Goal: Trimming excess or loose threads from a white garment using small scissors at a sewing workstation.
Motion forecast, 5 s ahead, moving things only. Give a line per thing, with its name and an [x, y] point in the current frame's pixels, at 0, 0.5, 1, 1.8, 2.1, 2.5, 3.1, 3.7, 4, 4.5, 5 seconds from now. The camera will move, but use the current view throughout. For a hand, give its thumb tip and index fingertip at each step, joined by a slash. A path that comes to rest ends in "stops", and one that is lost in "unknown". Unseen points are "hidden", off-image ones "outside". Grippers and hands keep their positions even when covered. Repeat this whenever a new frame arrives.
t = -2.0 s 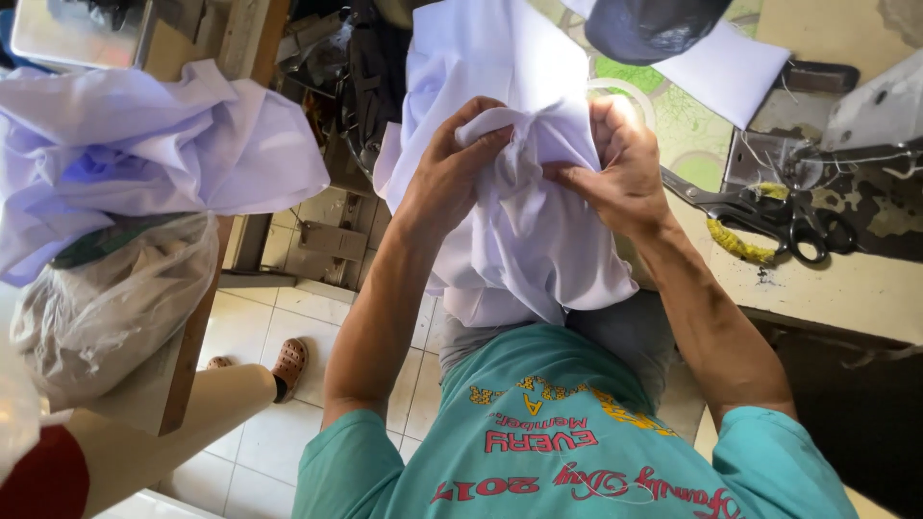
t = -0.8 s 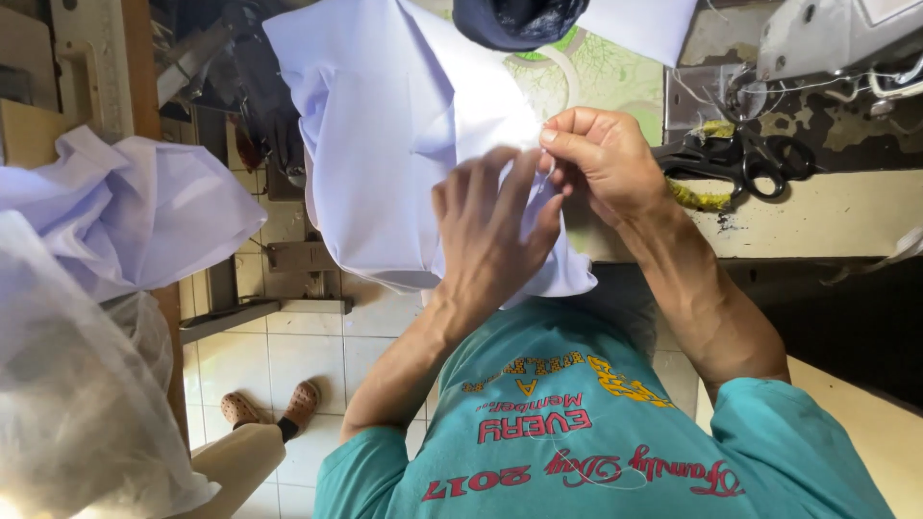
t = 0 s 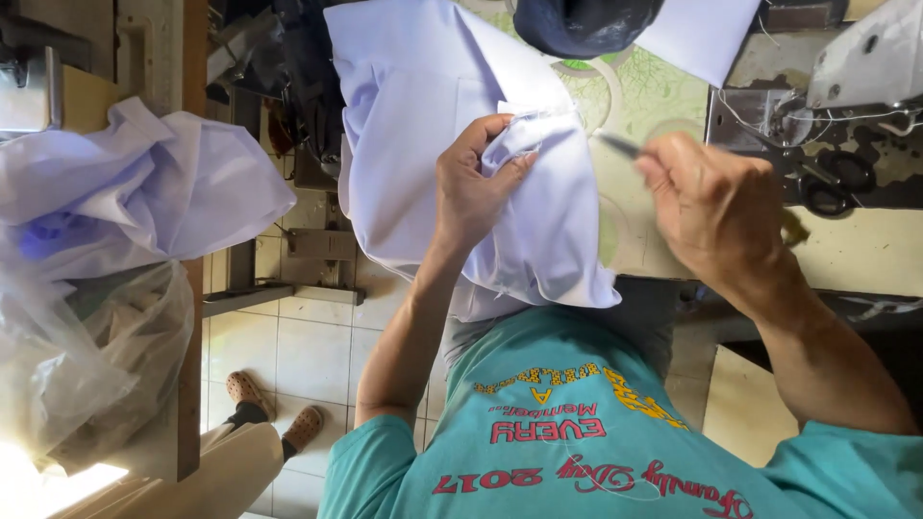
white garment: [469, 159] [462, 169] [461, 172] [463, 186] [459, 190] [465, 168] [466, 167] [468, 165] [469, 163] [460, 181] [468, 170]
large shears with yellow-wrapped handles: [704, 190] [584, 227] [662, 215] [587, 233] [576, 237] [701, 211] [720, 220] stops
small black scissors: [805, 164] [805, 164] [805, 164] [805, 164] [805, 164] [805, 164] [805, 164] [713, 164] [658, 164] [575, 164] [591, 140]
left hand: [532, 152]/[518, 120] [533, 170]/[516, 123] [529, 179]/[520, 144] [480, 149]/[481, 150] [415, 129]/[423, 128] [557, 181]/[540, 160] [517, 150]/[526, 168] [551, 217]/[530, 208] [527, 195]/[531, 202] [454, 160]/[457, 175] [511, 143]/[505, 137]
right hand: [641, 159]/[657, 167] [548, 188]/[549, 206] [634, 174]/[635, 186] [546, 225]/[560, 228] [527, 229]/[545, 231] [635, 191]/[648, 183] [541, 190]/[547, 191] [748, 165]/[761, 141] [777, 153]/[773, 170] [506, 173]/[517, 181] [528, 134]/[549, 160]

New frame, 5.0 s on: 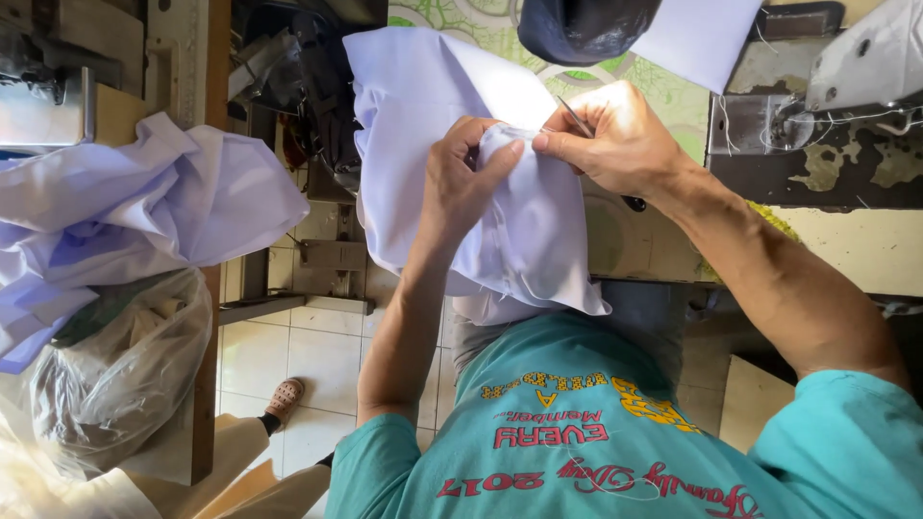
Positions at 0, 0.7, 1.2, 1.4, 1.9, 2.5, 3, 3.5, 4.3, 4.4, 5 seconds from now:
white garment: [476, 173] [462, 173] [467, 176] [469, 175] [466, 176] [468, 173] [471, 171] [473, 170] [457, 173] stops
small black scissors: [594, 144] [580, 139] [567, 182] [567, 180] [566, 184] [567, 182] [563, 189] [562, 194] [568, 172] [568, 172] [563, 191]
left hand: [517, 147]/[511, 143] [508, 135]/[482, 173] [516, 143]/[527, 157] [519, 144]/[531, 156] [519, 148]/[533, 161] [521, 153]/[530, 171] [534, 157]/[535, 172] [531, 152]/[533, 165] [516, 167]/[503, 161] [506, 159]/[498, 154] [486, 205]/[511, 216]
right hand: [533, 139]/[553, 163] [579, 123]/[583, 153] [563, 161]/[565, 173] [561, 159]/[565, 170] [560, 166]/[568, 177] [564, 164]/[574, 174] [546, 165]/[560, 179] [545, 149]/[542, 179] [519, 162]/[521, 162] [515, 163]/[520, 157] [579, 192]/[570, 195]

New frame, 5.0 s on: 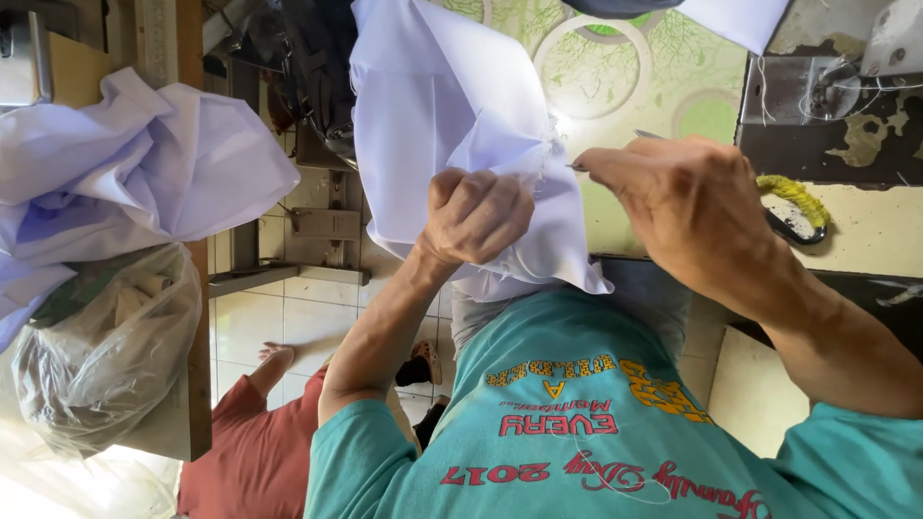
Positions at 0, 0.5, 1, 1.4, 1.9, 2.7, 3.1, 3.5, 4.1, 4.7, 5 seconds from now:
small black scissors: [583, 169] [570, 182] [576, 190] [575, 183] [584, 184] [582, 176] [588, 220] [573, 188] stops
left hand: [497, 184]/[523, 196] [512, 197]/[530, 211] [527, 218]/[536, 216] [524, 215]/[538, 213] [522, 210]/[538, 212] [519, 207]/[537, 211] [522, 205]/[536, 210] stops
right hand: [600, 171]/[589, 174] [563, 188]/[602, 189] [574, 192]/[593, 188] [566, 188]/[587, 185] [575, 190]/[597, 190] [623, 174]/[622, 185] [627, 195]/[625, 218] [566, 182]/[609, 183] [566, 183]/[607, 184] [563, 185]/[582, 187] [567, 186]/[590, 191]

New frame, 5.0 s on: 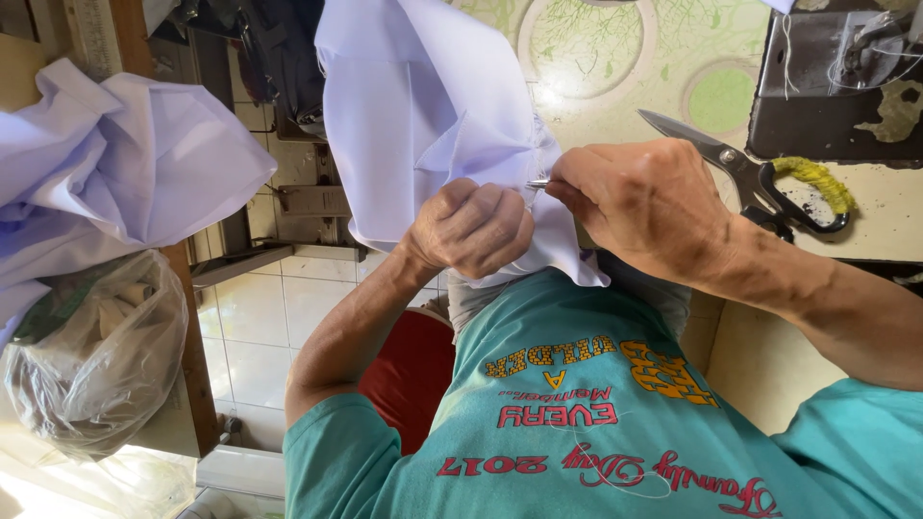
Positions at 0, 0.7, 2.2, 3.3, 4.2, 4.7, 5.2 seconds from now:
white garment: [444, 141] [443, 142] [444, 140] [449, 144] [456, 170] [457, 212] [456, 191]
small black scissors: [562, 185] [564, 186] [563, 190] [565, 140] [561, 136] [602, 151] [621, 155]
left hand: [503, 212]/[522, 213] [502, 209]/[524, 214] [506, 210]/[525, 211] [514, 175]/[502, 178] [455, 126]/[436, 138] [410, 113]/[407, 118] [463, 120]/[446, 94]
right hand: [558, 186]/[583, 192] [558, 187]/[580, 193] [553, 189]/[562, 191] [531, 149]/[522, 147] [536, 117]/[528, 136] [515, 144]/[492, 117] [561, 73]/[563, 49]

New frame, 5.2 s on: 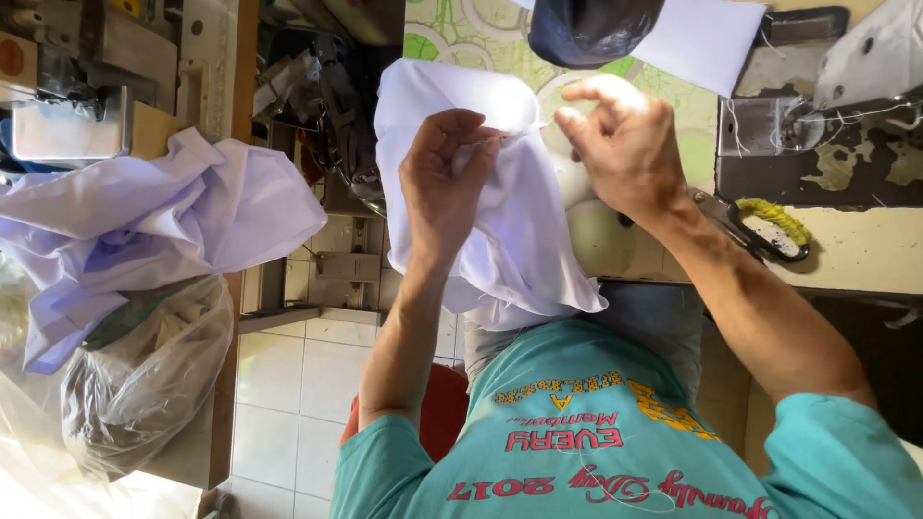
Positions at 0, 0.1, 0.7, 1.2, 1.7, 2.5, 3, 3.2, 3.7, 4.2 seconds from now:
white garment: [483, 195] [482, 198] [470, 196] [488, 212] [510, 204] [511, 201] [511, 203] [510, 206] [498, 206] [492, 203]
small black scissors: [609, 173] [611, 201] [581, 210] [614, 198] [685, 144] [687, 122] [681, 133] [678, 134] [620, 135] [605, 148]
left hand: [491, 142]/[480, 123] [502, 152]/[484, 132] [506, 166]/[496, 164] [549, 150]/[571, 138] [555, 151]/[551, 117] [590, 150]/[575, 130] [586, 165]/[574, 177] [579, 171]/[578, 180] [565, 195]/[573, 192] [563, 191]/[573, 191]
right hand: [561, 113]/[563, 100] [538, 150]/[536, 157] [533, 178]/[532, 197] [594, 193]/[562, 194] [611, 129]/[615, 133] [599, 147]/[601, 151] [602, 155]/[604, 159] [603, 163]/[605, 165] [612, 195]/[622, 195] [602, 195]/[626, 192]

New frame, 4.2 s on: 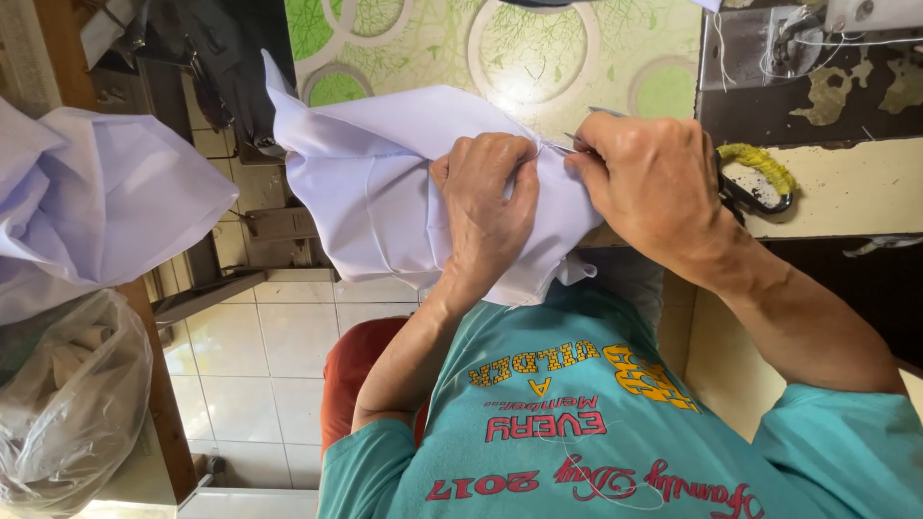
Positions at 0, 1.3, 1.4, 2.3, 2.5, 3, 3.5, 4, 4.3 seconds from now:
large shears with yellow-wrapped handles: [718, 170] [718, 170] [718, 170] [715, 145] [714, 136] [726, 128] [719, 132] [723, 127] [712, 130]
small black scissors: [583, 151] [656, 96] [684, 85] stops
left hand: [519, 163]/[532, 163] [513, 169]/[534, 167] [514, 170]/[535, 164] [523, 151]/[522, 153] stops
right hand: [566, 159]/[594, 154] [641, 97]/[666, 98] [626, 127]/[669, 112] [622, 148]/[625, 166] [623, 144]/[622, 157] [621, 138]/[615, 158] [619, 141]/[625, 157] [621, 136]/[616, 155] [610, 135]/[606, 153]

